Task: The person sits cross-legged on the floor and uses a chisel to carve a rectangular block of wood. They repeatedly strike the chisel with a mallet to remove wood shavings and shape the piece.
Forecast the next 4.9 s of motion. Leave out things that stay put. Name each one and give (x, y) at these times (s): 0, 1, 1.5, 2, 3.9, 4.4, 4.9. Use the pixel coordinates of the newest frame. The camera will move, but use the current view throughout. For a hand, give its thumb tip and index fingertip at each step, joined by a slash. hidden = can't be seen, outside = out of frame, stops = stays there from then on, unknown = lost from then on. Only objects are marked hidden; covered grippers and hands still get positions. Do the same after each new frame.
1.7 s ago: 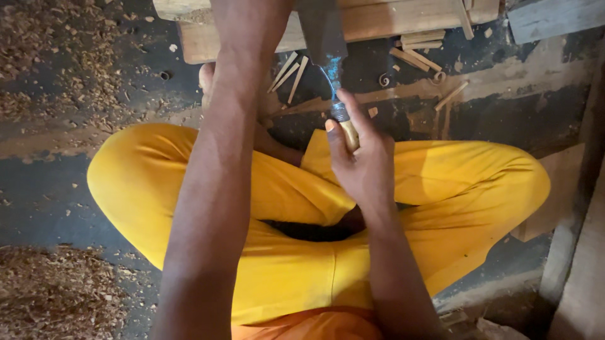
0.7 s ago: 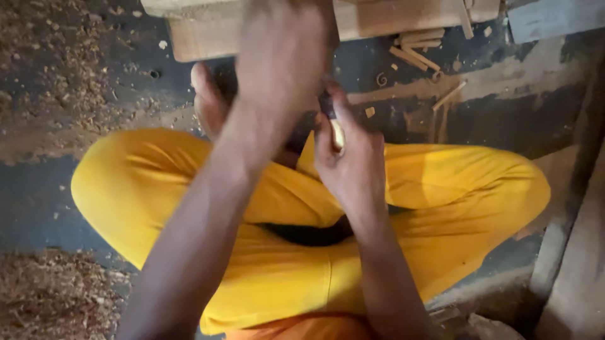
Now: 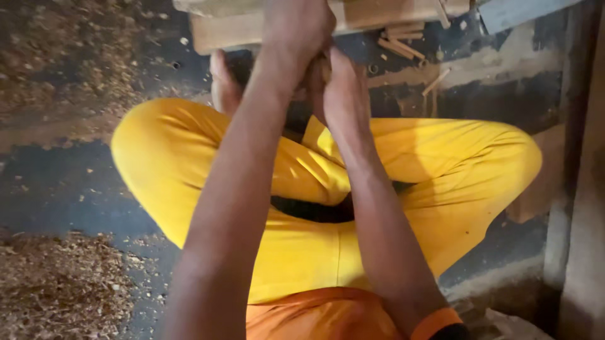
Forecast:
wide chisel with blue neck and wooden handle: (324, 52) outside (341, 51) (305, 30) (334, 57) (327, 51) (318, 49)
right hand: (319, 59)/(314, 46) (308, 48)/(314, 4) (338, 108)/(350, 69) (309, 82)/(315, 46) (331, 109)/(340, 70) (328, 103)/(332, 66) (318, 99)/(323, 62)

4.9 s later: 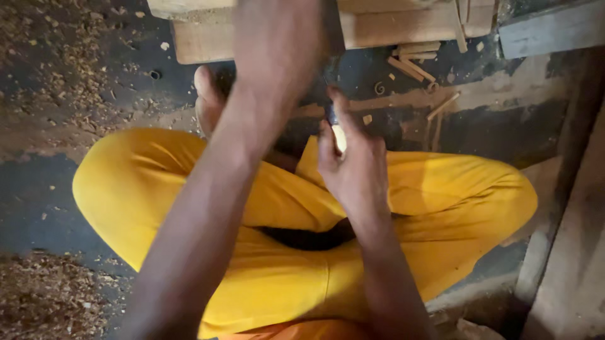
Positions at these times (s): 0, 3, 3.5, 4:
wide chisel with blue neck and wooden handle: (331, 72) (344, 75) (338, 73) (331, 90)
right hand: (327, 127)/(335, 87) (345, 124)/(353, 92) (342, 122)/(348, 90) (325, 129)/(329, 102)

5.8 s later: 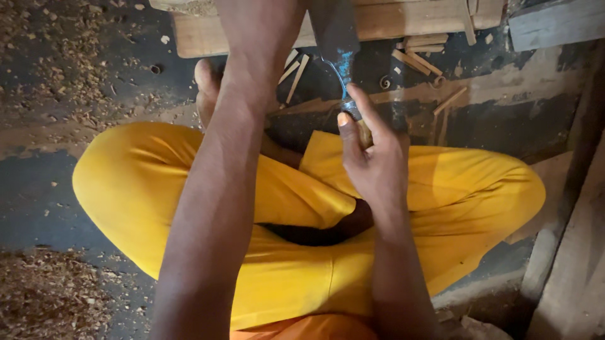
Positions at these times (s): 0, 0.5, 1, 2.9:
wide chisel with blue neck and wooden handle: (343, 68) (338, 68) (331, 80) (353, 71)

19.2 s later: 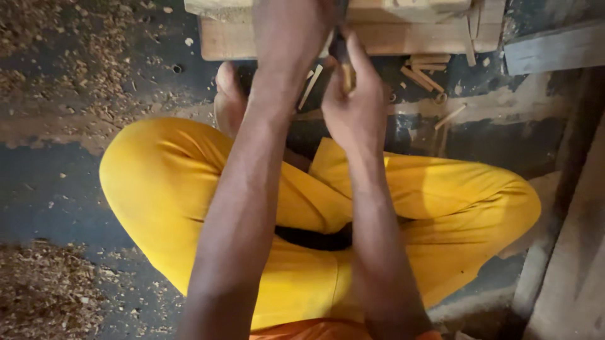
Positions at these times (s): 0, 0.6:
wide chisel with blue neck and wooden handle: (338, 24) (368, 84)
right hand: (334, 61)/(349, 23) (358, 132)/(371, 101)

